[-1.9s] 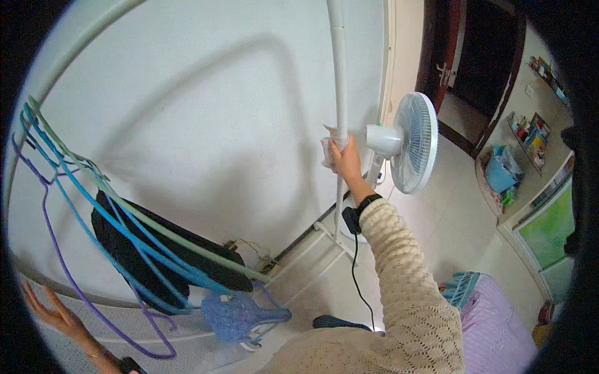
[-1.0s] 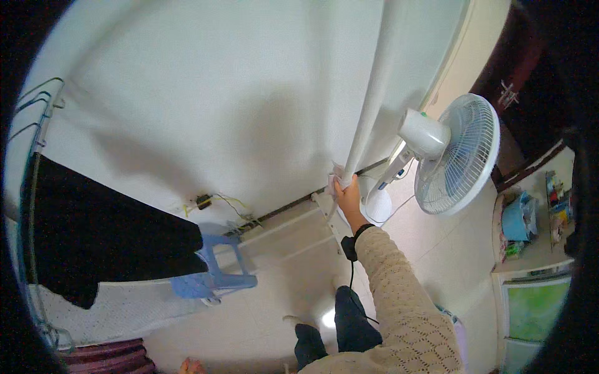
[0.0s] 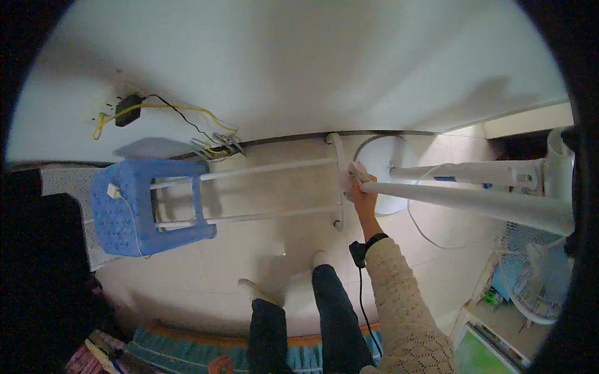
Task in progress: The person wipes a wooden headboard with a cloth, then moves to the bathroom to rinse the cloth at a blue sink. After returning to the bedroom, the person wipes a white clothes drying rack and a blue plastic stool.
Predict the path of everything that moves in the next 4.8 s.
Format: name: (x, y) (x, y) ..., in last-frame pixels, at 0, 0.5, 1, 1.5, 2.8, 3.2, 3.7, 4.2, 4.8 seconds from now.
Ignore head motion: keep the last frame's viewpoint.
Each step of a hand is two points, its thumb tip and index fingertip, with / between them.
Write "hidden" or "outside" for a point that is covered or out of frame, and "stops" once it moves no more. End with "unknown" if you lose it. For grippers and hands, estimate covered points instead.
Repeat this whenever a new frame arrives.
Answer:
pale pink cleaning cloth: (356, 177) (345, 179) (350, 188) (186, 341) hidden hidden hidden hidden hidden
left hand: (227, 363)/(226, 354) outside/(229, 369) (222, 372)/(219, 364) outside/(159, 367) (88, 357)/(89, 354) (83, 351)/(85, 344) (77, 349)/(77, 341) (84, 344)/(86, 340) (84, 355)/(84, 349)
right hand: (355, 178)/(361, 174) (350, 182)/(350, 175) (354, 191)/(363, 179) (209, 355)/(195, 339) unknown

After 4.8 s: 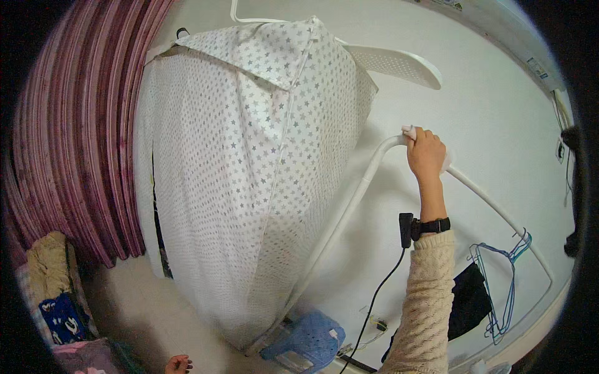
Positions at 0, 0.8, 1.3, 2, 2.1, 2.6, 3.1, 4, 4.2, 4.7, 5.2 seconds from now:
pale pink cleaning cloth: (419, 140) (417, 145) (351, 236) (303, 275) (292, 289) (274, 317) (271, 326) (281, 313) (301, 338) outside outside
left hand: (183, 362)/(186, 358) (192, 363)/(194, 361) outside outside outside outside outside outside outside outside/(276, 373) outside
right hand: (411, 133)/(418, 129) (390, 143)/(390, 134) (364, 228)/(359, 221) (300, 273)/(310, 271) (288, 292)/(297, 288) (270, 320)/(276, 315) (266, 325)/(268, 324) (278, 316)/(285, 313) (302, 334)/(302, 331) (323, 357)/(329, 353) (332, 344)/(326, 345)

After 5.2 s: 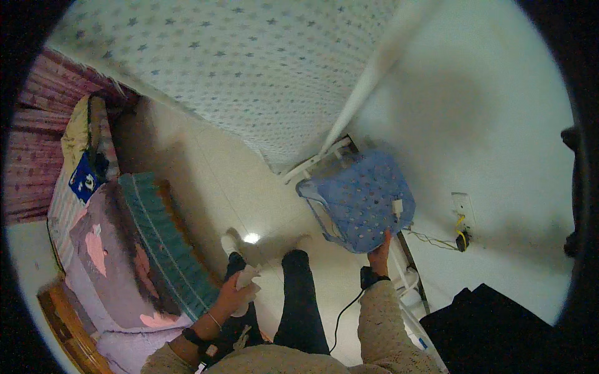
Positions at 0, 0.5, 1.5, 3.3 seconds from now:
pale pink cleaning cloth: (247, 280) (234, 285) (132, 269) (140, 272)
blue plastic stool: (360, 201) (361, 196) (157, 175) (148, 139)
left hand: (254, 285)/(253, 275) (241, 291)/(237, 279) (136, 277)/(133, 267) (134, 274)/(145, 267)
right hand: (390, 232)/(383, 224) (391, 227)/(384, 219) (145, 185)/(164, 171) (153, 143)/(158, 144)

